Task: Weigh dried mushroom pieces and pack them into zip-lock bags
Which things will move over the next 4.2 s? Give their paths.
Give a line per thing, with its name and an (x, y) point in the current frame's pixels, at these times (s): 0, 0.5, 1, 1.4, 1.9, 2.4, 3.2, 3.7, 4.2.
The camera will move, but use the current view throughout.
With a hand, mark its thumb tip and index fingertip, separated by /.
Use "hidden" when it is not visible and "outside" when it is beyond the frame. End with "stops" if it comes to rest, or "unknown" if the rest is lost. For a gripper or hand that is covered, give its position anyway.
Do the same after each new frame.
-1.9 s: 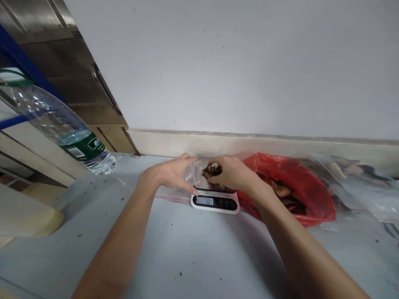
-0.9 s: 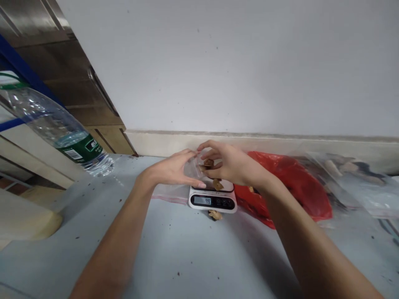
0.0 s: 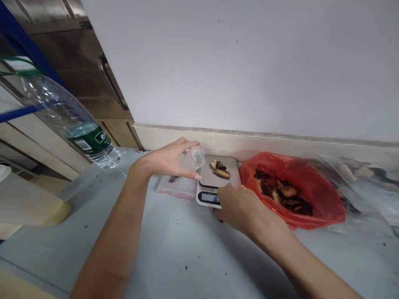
clear zip-lock bag: (188, 166) (191, 176) (193, 176) (192, 176) (192, 172) (209, 164) (254, 175) (247, 185) (235, 174)
bunch of dried mushroom pieces: (219, 169) (219, 169) (219, 169) (219, 169) (221, 168) (227, 173) (253, 193) (243, 200) (230, 186)
tan dried mushroom piece: (221, 204) (222, 175) hidden hidden hidden hidden hidden hidden hidden
dark dried mushroom piece: (235, 225) (235, 225) (230, 226) hidden hidden hidden (283, 186) (275, 198) (245, 183)
left hand: (202, 179)/(200, 145) (203, 196)/(207, 159) (203, 192)/(209, 160) (205, 194)/(208, 158) (204, 187)/(204, 157) (218, 177)/(217, 149) (233, 146)/(226, 159) (241, 155)/(230, 174) (217, 147)/(209, 161)
right hand: (225, 212)/(221, 210) (220, 188)/(219, 191) (236, 223)/(229, 224) (213, 172)/(222, 178) (220, 172)/(213, 174) (226, 156)/(218, 150) (257, 152)/(274, 152) (237, 158)/(243, 169) (247, 156)/(256, 162)

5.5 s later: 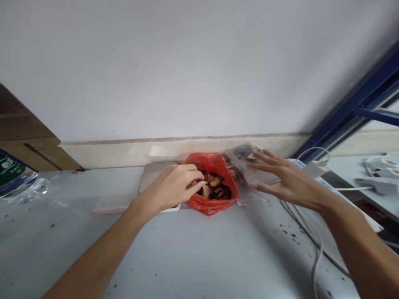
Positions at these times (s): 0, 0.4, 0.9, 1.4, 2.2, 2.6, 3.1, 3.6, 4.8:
bunch of dried mushroom pieces: hidden hidden hidden hidden hidden hidden hidden (212, 173) (153, 180)
red plastic bag of mushrooms: (211, 183) (211, 183) (211, 183) (207, 183) (210, 182) (210, 190) (211, 189) (202, 188) (175, 190)
left hand: (200, 180)/(200, 187) (175, 176)/(174, 186) (160, 178)/(162, 187) (180, 199)/(196, 180) (158, 188)/(170, 180) (178, 194)/(183, 204) (198, 217)/(197, 209) (209, 222)/(199, 209) (135, 181)/(143, 175)
right hand: (246, 182)/(240, 165) (213, 182)/(214, 186) (204, 189)/(199, 187) (201, 187)/(195, 183) (212, 181)/(205, 172) (213, 194)/(203, 187) (210, 186)/(205, 184) (214, 178)/(208, 176) (161, 173)/(158, 171)

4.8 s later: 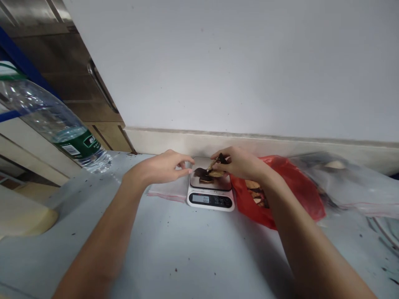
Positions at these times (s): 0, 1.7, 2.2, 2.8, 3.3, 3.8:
clear zip-lock bag: hidden (175, 193) (175, 193) (179, 181) (175, 182) (184, 164)
left hand: (191, 169)/(193, 165) (170, 195)/(174, 197) (170, 195)/(175, 195) (161, 194)/(173, 194) (159, 183)/(166, 183) (185, 154)/(180, 154)
right hand: (214, 166)/(209, 163) (263, 177)/(270, 181) (264, 183)/(272, 185) (217, 164)/(217, 167) (231, 151)/(226, 154) (196, 164)/(202, 175)

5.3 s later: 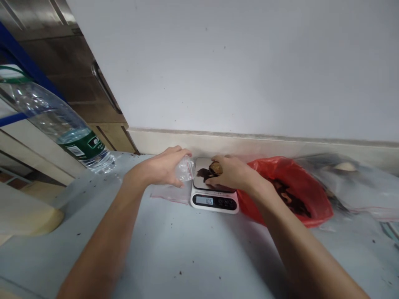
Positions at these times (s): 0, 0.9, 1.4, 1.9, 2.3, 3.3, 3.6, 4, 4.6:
clear zip-lock bag: (181, 173) (187, 178) (182, 173) (185, 178) (192, 169) (215, 178) (210, 177) (209, 175) (211, 174)
bunch of dried mushroom pieces: (211, 172) (210, 166) (209, 172) (205, 166) (185, 186) (214, 190) (203, 190) (196, 184) (201, 187)
left hand: (181, 185)/(191, 159) (200, 194)/(203, 164) (187, 182)/(192, 157) (194, 191)/(197, 168) (203, 176)/(208, 144) (215, 150)/(216, 162) (210, 145)/(209, 156) (209, 147)/(206, 160) (199, 147)/(198, 159)
right hand: (210, 182)/(211, 170) (208, 174)/(193, 169) (209, 169)/(208, 164) (209, 165)/(204, 165) (211, 151)/(205, 155) (212, 154)/(218, 161) (215, 153)/(222, 159) (214, 157)/(216, 164) (242, 168)/(242, 173)

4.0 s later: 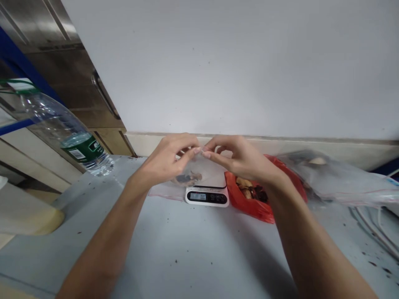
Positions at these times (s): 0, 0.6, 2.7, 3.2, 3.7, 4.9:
clear zip-lock bag: (198, 170) (199, 170) (332, 171) stops
bunch of dried mushroom pieces: (188, 178) (191, 182) (327, 160) stops
bunch of dried mushroom pieces: hidden hidden hidden (245, 179) (267, 163) hidden
left hand: (198, 147)/(196, 158) (189, 147)/(189, 157) (214, 172)/(211, 178) (213, 178)/(210, 183) (201, 178)/(204, 175) (187, 176)/(190, 172)
right hand: (201, 154)/(204, 161) (227, 164)/(229, 169) (250, 197)/(240, 188) (251, 189)/(245, 188) (266, 179)/(248, 159) unknown

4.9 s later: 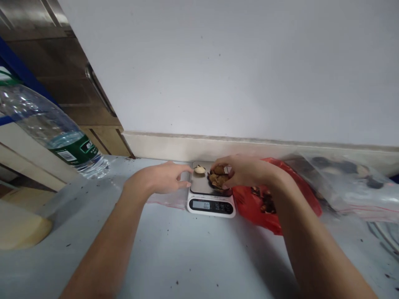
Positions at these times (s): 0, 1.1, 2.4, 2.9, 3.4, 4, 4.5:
clear zip-lock bag: (170, 198) (174, 193) (197, 164) (183, 170) stops
brown dried mushroom piece: hidden (217, 169) hidden (215, 167) (220, 160) (214, 164) (214, 160)
left hand: (189, 183)/(192, 177) (167, 198)/(170, 197) (209, 189)/(206, 131) (189, 184)/(190, 151) (189, 183)/(190, 153) (191, 186)/(189, 154) (191, 186)/(188, 154)

